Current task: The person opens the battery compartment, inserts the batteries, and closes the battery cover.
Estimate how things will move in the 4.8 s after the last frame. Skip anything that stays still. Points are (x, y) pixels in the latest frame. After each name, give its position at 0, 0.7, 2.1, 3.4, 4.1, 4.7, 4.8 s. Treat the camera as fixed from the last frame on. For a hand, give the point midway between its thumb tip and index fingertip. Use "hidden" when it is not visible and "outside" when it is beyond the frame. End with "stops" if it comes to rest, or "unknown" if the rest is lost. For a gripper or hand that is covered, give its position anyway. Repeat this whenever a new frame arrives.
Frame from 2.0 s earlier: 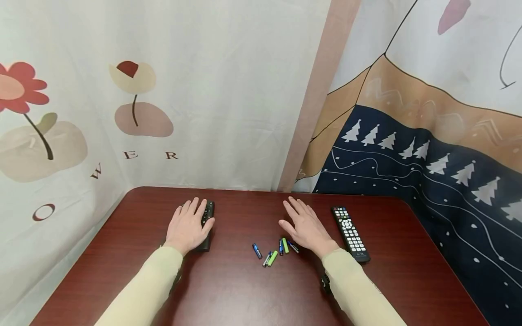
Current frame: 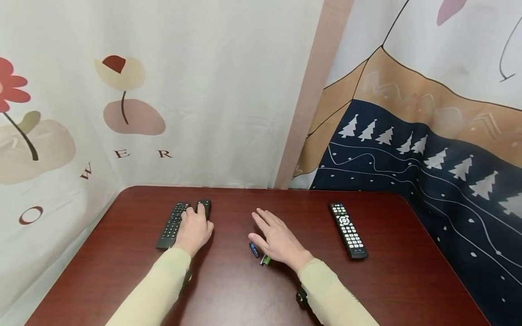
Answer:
long black remote control: (203, 217) (207, 210) (226, 217) stops
left hand: (195, 213) (197, 207) (213, 203) (214, 196) (221, 196) stops

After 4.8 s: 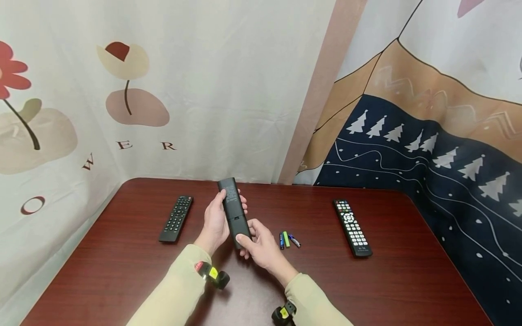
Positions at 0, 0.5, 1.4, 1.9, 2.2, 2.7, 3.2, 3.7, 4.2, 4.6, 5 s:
black battery cover: (241, 233) (240, 232) (241, 233) (243, 233) (245, 232) (255, 228) (267, 225) (281, 223) (295, 224) (303, 225) (307, 226)
right hand: (231, 234) (229, 235) (231, 236) (234, 235) (236, 235) (247, 232) (261, 229) (276, 227) (290, 226) (299, 228) (303, 230)

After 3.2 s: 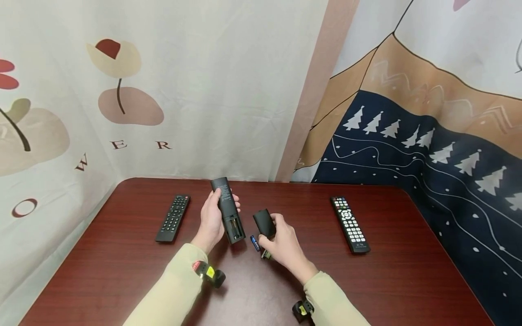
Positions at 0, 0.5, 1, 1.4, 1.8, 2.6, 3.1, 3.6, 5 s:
black battery cover: (264, 224) (279, 221) (292, 222) (301, 222) (304, 224) (307, 225) (307, 226) (305, 226) (310, 226)
right hand: (258, 227) (273, 225) (287, 224) (297, 226) (301, 228) (304, 229) (305, 230) (298, 229) (285, 232)

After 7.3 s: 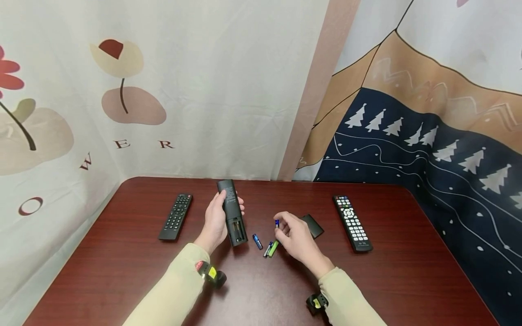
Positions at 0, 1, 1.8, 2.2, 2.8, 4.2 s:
blue and silver battery: (277, 225) (268, 225) (258, 227) (254, 228) (250, 228) (244, 233)
left hand: (221, 190) (225, 190) (229, 191) stops
right hand: (268, 226) (260, 226) (250, 229) (246, 229) (242, 228) (232, 233)

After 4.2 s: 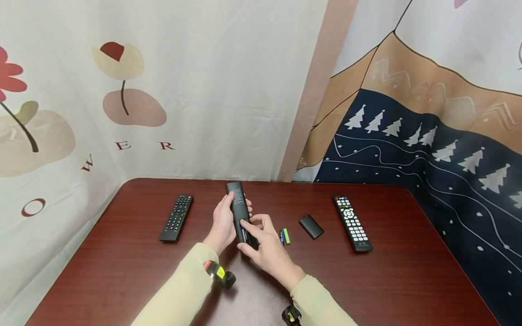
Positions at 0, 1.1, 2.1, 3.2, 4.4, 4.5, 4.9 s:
right hand: (232, 233) (235, 234) (248, 232) (257, 248) (259, 250) (259, 249) (260, 245)

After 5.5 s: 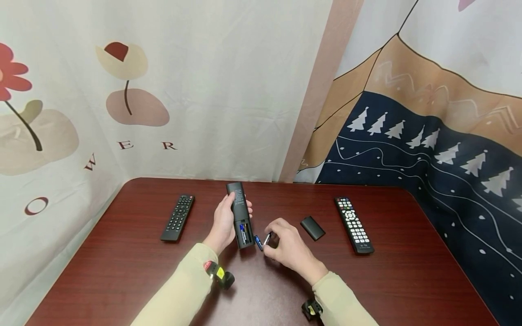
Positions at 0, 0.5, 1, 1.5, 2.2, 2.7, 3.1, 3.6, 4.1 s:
blue and silver battery: (268, 239) (263, 238) (260, 236) (256, 234) (253, 234) stops
right hand: (258, 242) (253, 240) (250, 238) (251, 237) (248, 238) stops

